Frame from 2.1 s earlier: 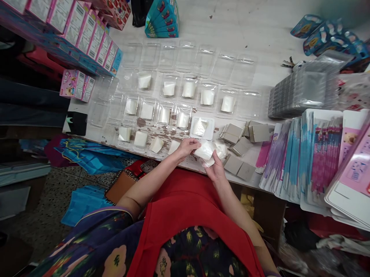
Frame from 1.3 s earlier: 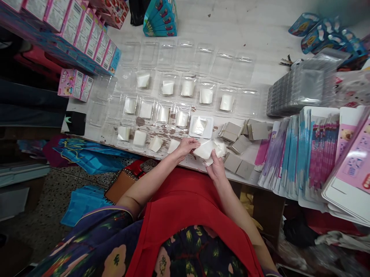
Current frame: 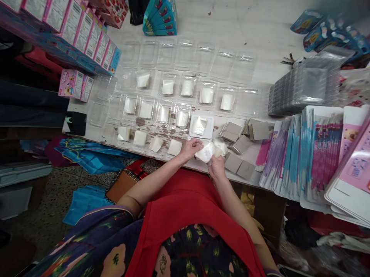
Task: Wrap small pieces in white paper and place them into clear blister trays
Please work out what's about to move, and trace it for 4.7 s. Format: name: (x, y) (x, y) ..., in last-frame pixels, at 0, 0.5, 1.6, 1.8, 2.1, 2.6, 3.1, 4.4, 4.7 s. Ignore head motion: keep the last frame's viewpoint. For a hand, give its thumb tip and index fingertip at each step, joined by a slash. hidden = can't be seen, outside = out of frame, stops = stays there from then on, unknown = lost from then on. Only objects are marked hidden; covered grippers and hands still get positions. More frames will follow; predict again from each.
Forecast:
small stack of white paper squares: (199, 125) (199, 125) (199, 125) (199, 125) (199, 125) (202, 126) (202, 125) (174, 138) (114, 140)
bunch of glossy white paper sheets: (206, 152) (207, 151) (216, 152) (215, 154) (215, 153) (210, 161) (214, 160) (212, 162) (202, 161)
left hand: (204, 147)/(202, 145) (203, 146)/(201, 147) (206, 142)/(205, 140) (209, 155)/(209, 151) (211, 170)/(215, 148) (202, 133)/(206, 121) (198, 129)/(201, 121) (172, 135)/(169, 130) (113, 137)/(110, 134)
right hand: (207, 151)/(210, 148) (211, 150)/(213, 146) (214, 150)/(216, 145) (210, 152)/(212, 148) (209, 153)/(207, 151) (205, 160)/(204, 157) (210, 157)/(210, 154) (209, 156)/(209, 152) (199, 155)/(200, 151)

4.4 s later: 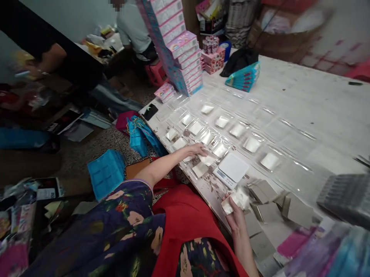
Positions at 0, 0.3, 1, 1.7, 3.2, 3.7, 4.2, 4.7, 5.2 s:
small stack of white paper squares: (207, 160) (167, 135) (173, 122) (177, 113) stops
bunch of glossy white paper sheets: (230, 205) (221, 197) (203, 174) (198, 160) (233, 166) stops
left hand: (207, 157)/(207, 152) (167, 134)/(167, 131) unknown
right hand: (229, 196)/(230, 193) (220, 189)/(222, 186) (204, 166)/(206, 167) (196, 154)/(207, 151) (240, 212)/(241, 210) (235, 207)/(235, 207) (232, 205)/(232, 204) (245, 204)/(243, 200) (246, 207)/(244, 202)

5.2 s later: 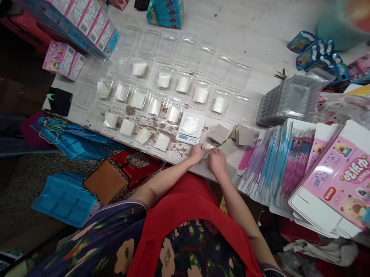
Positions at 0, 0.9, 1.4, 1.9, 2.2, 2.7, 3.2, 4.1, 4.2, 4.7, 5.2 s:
thin wad of white paper squares: (206, 151) (201, 156) (189, 161) (151, 177) (151, 182) (152, 184) (157, 188) (183, 145) (186, 137) (193, 124) (191, 124)
left hand: (203, 148)/(203, 150) (199, 157)/(200, 157) (187, 165)/(188, 165) (146, 170)/(148, 170) (150, 182)/(151, 165) (152, 198)/(154, 172) (157, 179)/(161, 178) (181, 139)/(181, 140) (185, 130)/(184, 132) (190, 119)/(193, 117) (174, 158)/(175, 160)
right hand: (211, 154)/(209, 151) (198, 162)/(199, 162) (182, 167)/(183, 160) (158, 161)/(154, 159) (156, 168)/(143, 171) (158, 168)/(144, 173) (158, 176)/(150, 178) (177, 174)/(176, 172) (180, 173)/(180, 170) (193, 172)/(193, 169) (189, 163)/(190, 162)

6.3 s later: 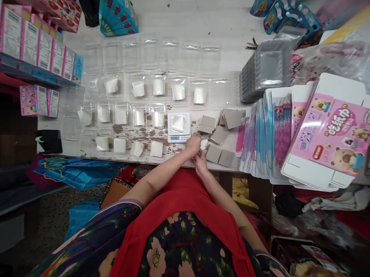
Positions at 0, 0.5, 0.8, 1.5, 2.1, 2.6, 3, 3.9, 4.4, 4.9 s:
few white paper squares: (203, 145) (198, 146) (195, 148) (185, 154) (186, 155) (188, 150) (181, 150) (187, 154) (174, 158) hidden
left hand: (197, 141)/(198, 138) (194, 138)/(195, 139) (191, 145)/(188, 146) (188, 154)/(193, 148) (187, 159)/(189, 153) (181, 153)/(182, 153) (176, 145)/(177, 144) (177, 131)/(179, 130) (177, 157)/(180, 152) (178, 161)/(181, 154)
right hand: (193, 153)/(197, 147) (194, 153)/(198, 148) (201, 150)/(197, 147) (182, 153)/(181, 149) (179, 159)/(181, 152) (182, 157)/(183, 148) (177, 153)/(178, 150) (183, 157)/(183, 155) (171, 161)/(172, 161) (171, 160)/(172, 162)

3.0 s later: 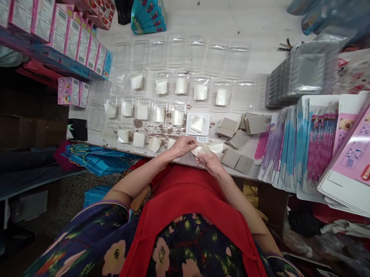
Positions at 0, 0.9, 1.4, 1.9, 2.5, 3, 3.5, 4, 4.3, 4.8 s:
few white paper squares: (202, 151) (207, 155) (195, 157) hidden hidden hidden (204, 156) stops
left hand: (196, 145)/(197, 144) (198, 131)/(199, 130) (196, 157)/(198, 152) (198, 162)/(200, 154) (200, 162)/(201, 156) (202, 160)/(204, 157) (206, 158)/(204, 157) (206, 158)/(203, 159) (204, 158)/(203, 158) (204, 156)/(204, 156)
right hand: (198, 153)/(198, 150) (202, 158)/(201, 156) (191, 160)/(190, 160) (191, 160)/(191, 161) (191, 161)/(190, 163) (193, 162)/(192, 164) (201, 156)/(199, 153) (203, 160)/(200, 148) (203, 160)/(199, 149) (202, 156)/(199, 153)

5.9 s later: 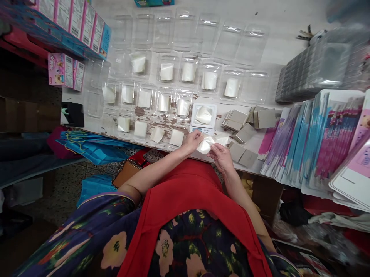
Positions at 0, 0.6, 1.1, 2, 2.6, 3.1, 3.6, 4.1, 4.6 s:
few white paper squares: (205, 145) (203, 144) (203, 143) (202, 143) (203, 143) (204, 144) (204, 142) (206, 144) (204, 135)
left hand: (204, 137)/(202, 139) (206, 137)/(201, 139) (206, 137)/(202, 139) (206, 138)/(201, 139) (205, 138)/(201, 139) (204, 136)/(200, 138) (201, 136)/(200, 137) (205, 140)/(205, 136) (203, 129)/(199, 132)
right hand: (210, 145)/(210, 145) (211, 144)/(211, 144) (211, 143)/(211, 145) (211, 143)/(211, 145) (211, 143)/(211, 145) (211, 142)/(211, 143) (207, 142)/(209, 140) (209, 141)/(208, 141) (224, 134)/(222, 136)

